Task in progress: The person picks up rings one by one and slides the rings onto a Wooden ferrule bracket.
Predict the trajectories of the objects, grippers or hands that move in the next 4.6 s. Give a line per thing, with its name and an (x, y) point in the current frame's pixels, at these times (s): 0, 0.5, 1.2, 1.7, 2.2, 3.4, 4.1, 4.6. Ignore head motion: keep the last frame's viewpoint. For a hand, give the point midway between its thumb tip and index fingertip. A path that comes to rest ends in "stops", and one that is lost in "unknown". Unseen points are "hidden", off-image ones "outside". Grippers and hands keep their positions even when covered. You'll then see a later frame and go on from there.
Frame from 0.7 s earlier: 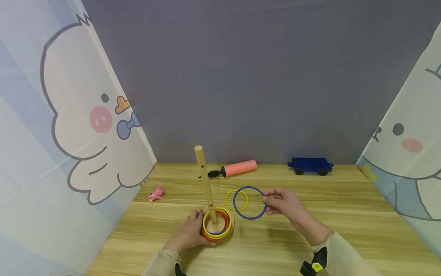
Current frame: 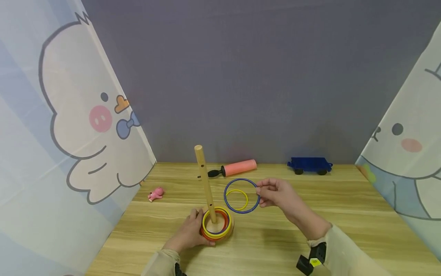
blue plastic ring: (242, 195) (236, 188) (225, 173) (218, 167) (207, 160) (213, 183) (216, 202) (217, 215)
right hand: (257, 191) (251, 184) (242, 168) (236, 161) (224, 154) (227, 179) (227, 199) (228, 212)

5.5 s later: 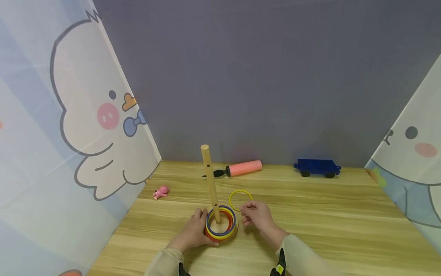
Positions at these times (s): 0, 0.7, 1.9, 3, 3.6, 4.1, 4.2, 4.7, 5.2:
yellow plastic ring: (240, 201) (241, 201) (248, 211) (264, 219) (265, 216) (256, 207) (254, 205) (244, 193) (236, 183)
right hand: (241, 214) (252, 207) (263, 218) (277, 223) (279, 218) (272, 207) (270, 204) (260, 190) (253, 178)

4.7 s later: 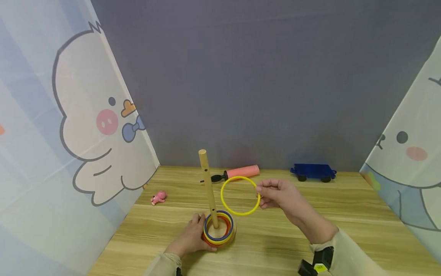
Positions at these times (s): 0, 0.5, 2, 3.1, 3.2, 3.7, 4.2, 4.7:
yellow plastic ring: (240, 195) (233, 186) (210, 162) (219, 209) (220, 212) (219, 221) (219, 225) (219, 226)
right hand: (256, 193) (250, 181) (227, 159) (231, 205) (232, 209) (231, 218) (232, 221) (242, 223)

